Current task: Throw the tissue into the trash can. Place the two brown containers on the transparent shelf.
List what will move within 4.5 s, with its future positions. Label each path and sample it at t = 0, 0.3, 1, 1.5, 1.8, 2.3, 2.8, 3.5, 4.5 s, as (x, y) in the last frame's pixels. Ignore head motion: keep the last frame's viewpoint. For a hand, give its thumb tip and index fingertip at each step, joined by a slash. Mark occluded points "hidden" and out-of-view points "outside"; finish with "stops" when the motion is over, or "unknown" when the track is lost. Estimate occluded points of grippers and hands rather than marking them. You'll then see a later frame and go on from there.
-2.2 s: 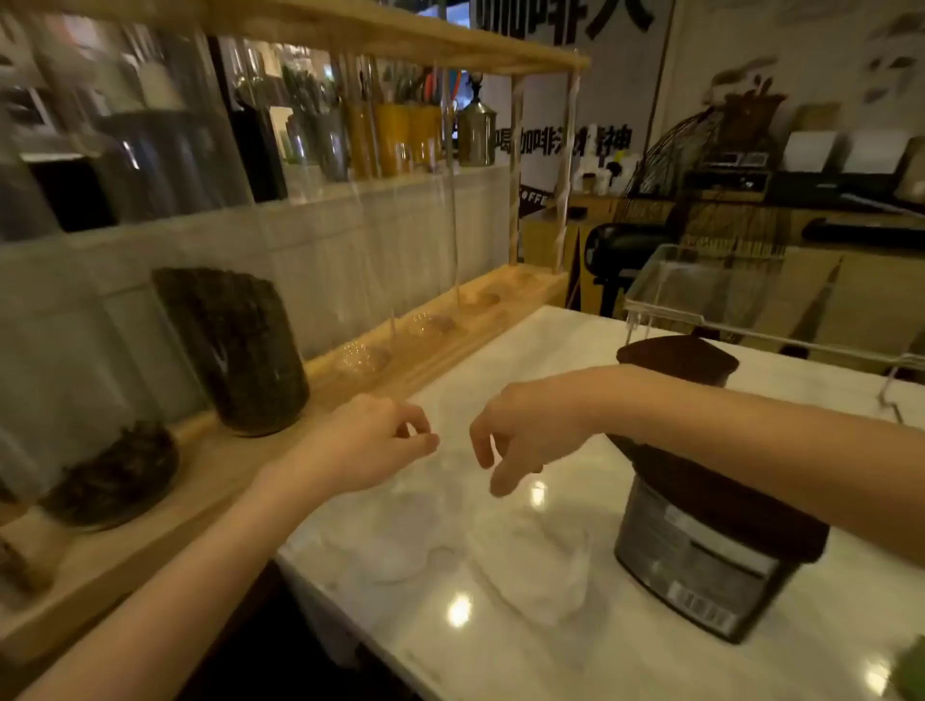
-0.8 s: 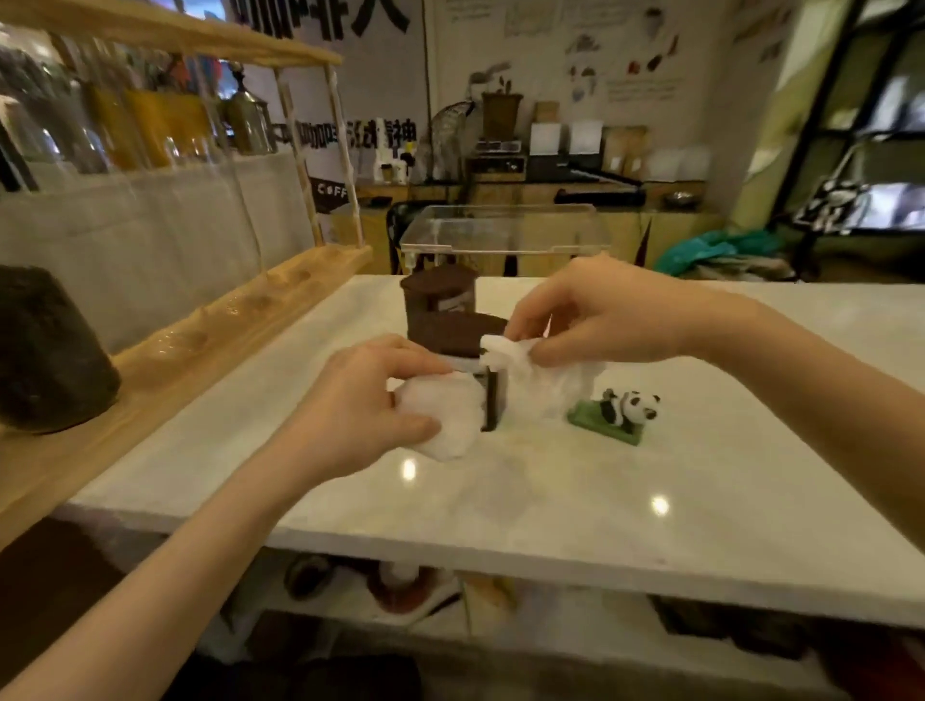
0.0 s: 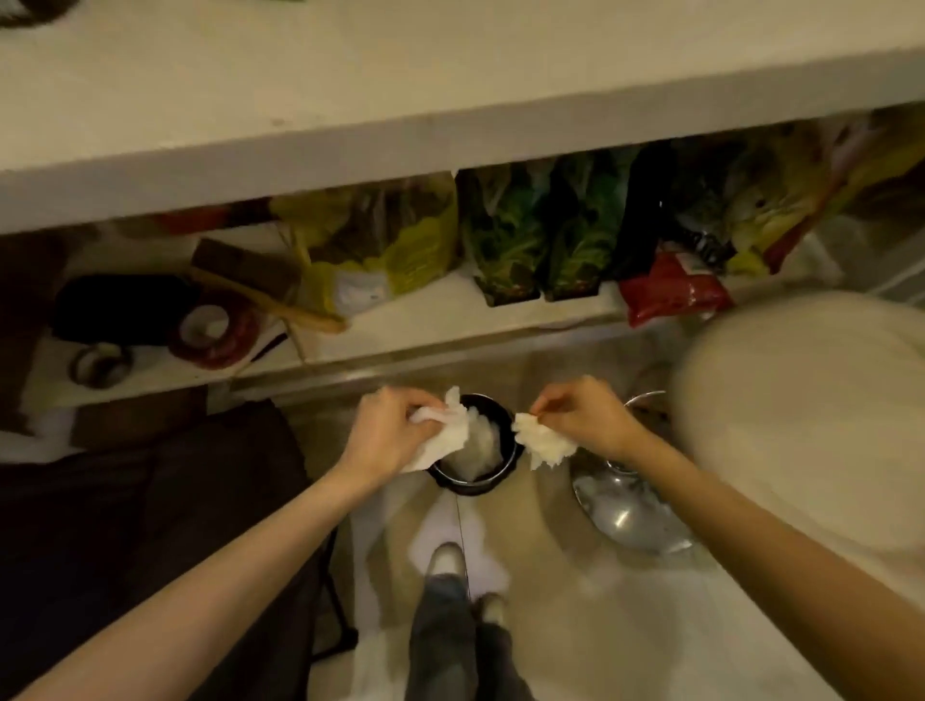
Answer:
crumpled white tissue: (441, 431) (448, 450) (460, 447) hidden hidden hidden hidden hidden hidden
crumpled white tissue: (543, 441) (504, 461) (478, 451) hidden hidden hidden hidden hidden hidden
left hand: (440, 420)/(452, 408) (444, 458)/(450, 446) (468, 461)/(458, 441) (470, 451)/(455, 437) (450, 390)/(434, 346) outside outside outside outside
right hand: (543, 424)/(531, 424) (507, 452)/(499, 451) (483, 455)/(484, 443) (486, 439)/(484, 426) (449, 377)/(438, 342) outside outside outside outside

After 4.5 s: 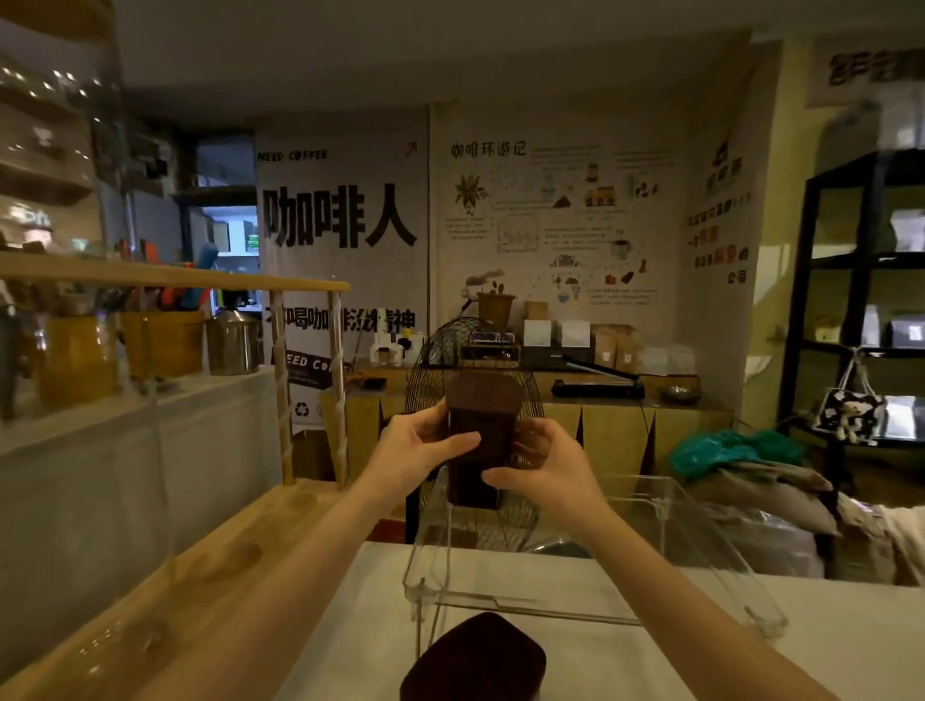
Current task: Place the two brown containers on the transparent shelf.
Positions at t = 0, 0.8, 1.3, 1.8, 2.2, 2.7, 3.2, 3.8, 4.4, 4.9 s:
brown cocoa container: (481, 438) (466, 463) stops
brown cocoa container: (474, 669) (474, 669) (474, 669) (474, 669) (474, 669) outside outside (539, 491) (533, 477) (532, 468)
left hand: (476, 437)/(476, 400) (459, 455)/(457, 425) (456, 453)/(446, 435) (447, 494)/(431, 450) outside/(403, 631) outside outside/(473, 663) (549, 499)/(522, 453) (542, 470)/(507, 441) (542, 458)/(512, 441)
right hand: (480, 478)/(509, 425) (469, 489)/(499, 447) (478, 503)/(488, 464) (538, 669)/(528, 610) outside/(531, 673) outside/(509, 688) outside/(510, 643) (550, 498)/(564, 451) (547, 493)/(551, 467) (551, 501)/(554, 471)

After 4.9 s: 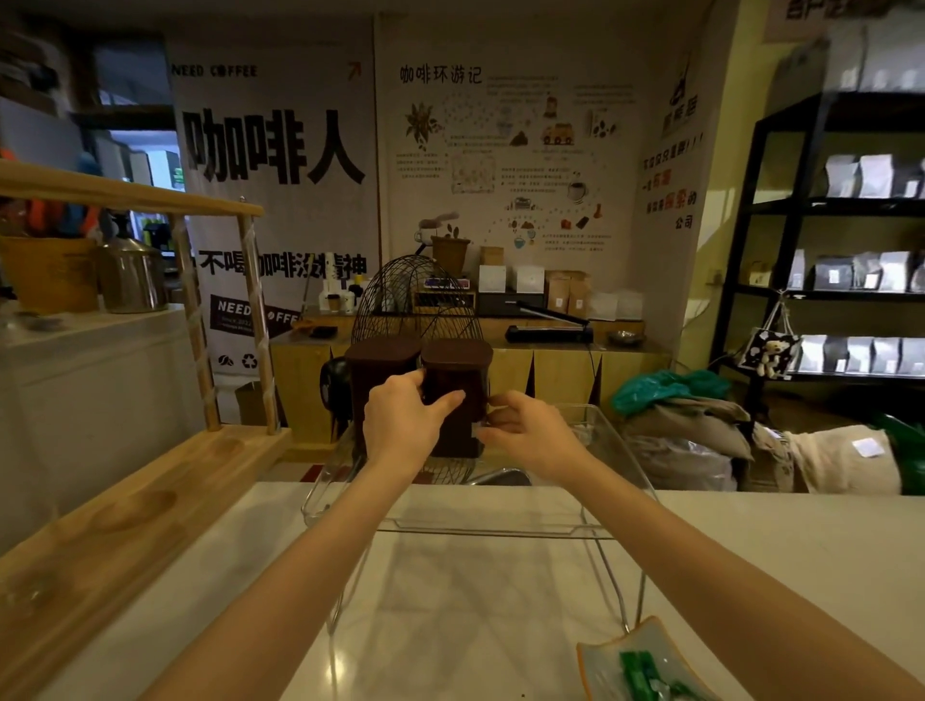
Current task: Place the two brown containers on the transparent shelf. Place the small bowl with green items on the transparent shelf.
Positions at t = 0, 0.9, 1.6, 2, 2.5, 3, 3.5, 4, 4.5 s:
small bowl with green items: (645, 669) (645, 669) (647, 693) (652, 697) (671, 564) (591, 418) (573, 424) (564, 419) (563, 418)
left hand: (464, 385)/(436, 370) (529, 500)/(498, 426) (596, 667)/(604, 668) (596, 689)/(618, 694) (607, 538)/(633, 546) (578, 383)/(567, 406) (587, 444)/(561, 420) (573, 439)/(553, 419) (576, 433)/(546, 386)
right hand: (473, 428)/(479, 400) (669, 681)/(649, 617) outside/(704, 690) outside (771, 573)/(744, 575) (648, 411)/(633, 412) (619, 415)/(610, 410) (605, 415)/(601, 407) (621, 433)/(620, 394)

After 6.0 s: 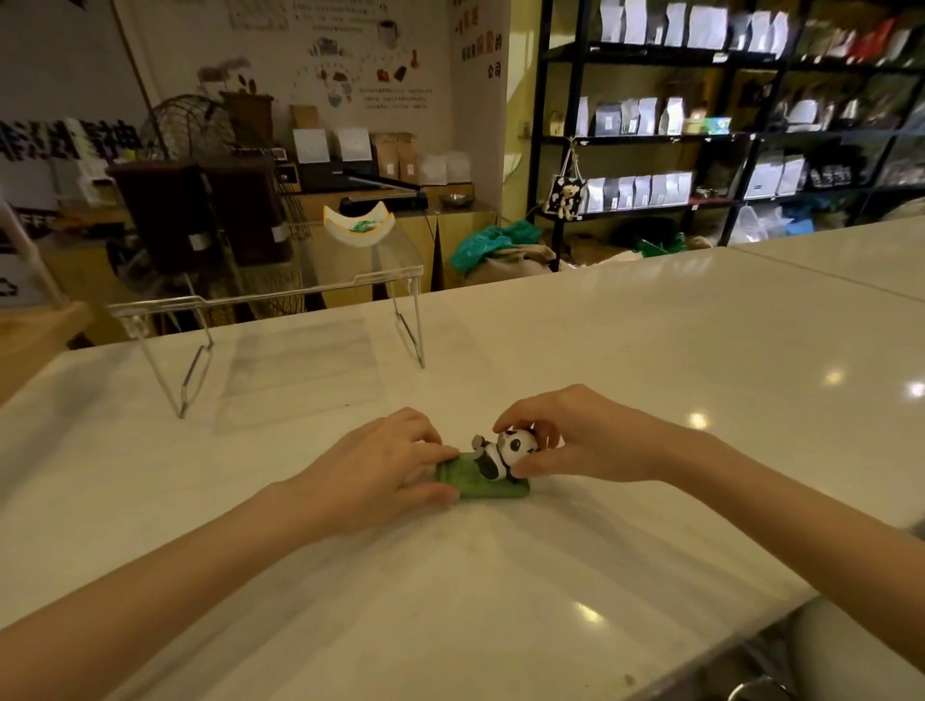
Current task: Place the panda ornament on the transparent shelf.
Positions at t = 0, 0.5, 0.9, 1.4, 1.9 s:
panda ornament on green base: (491, 464) (412, 314) (360, 220) (369, 234) (372, 237)
left hand: (471, 504)/(471, 446) (386, 340)/(395, 311) (337, 241)/(340, 221) (351, 247)/(352, 235) (354, 248)/(353, 243)
right hand: (506, 464)/(485, 426) (430, 318)/(413, 273) (376, 215)/(368, 187) (383, 228)/(380, 203) (382, 227)/(386, 204)

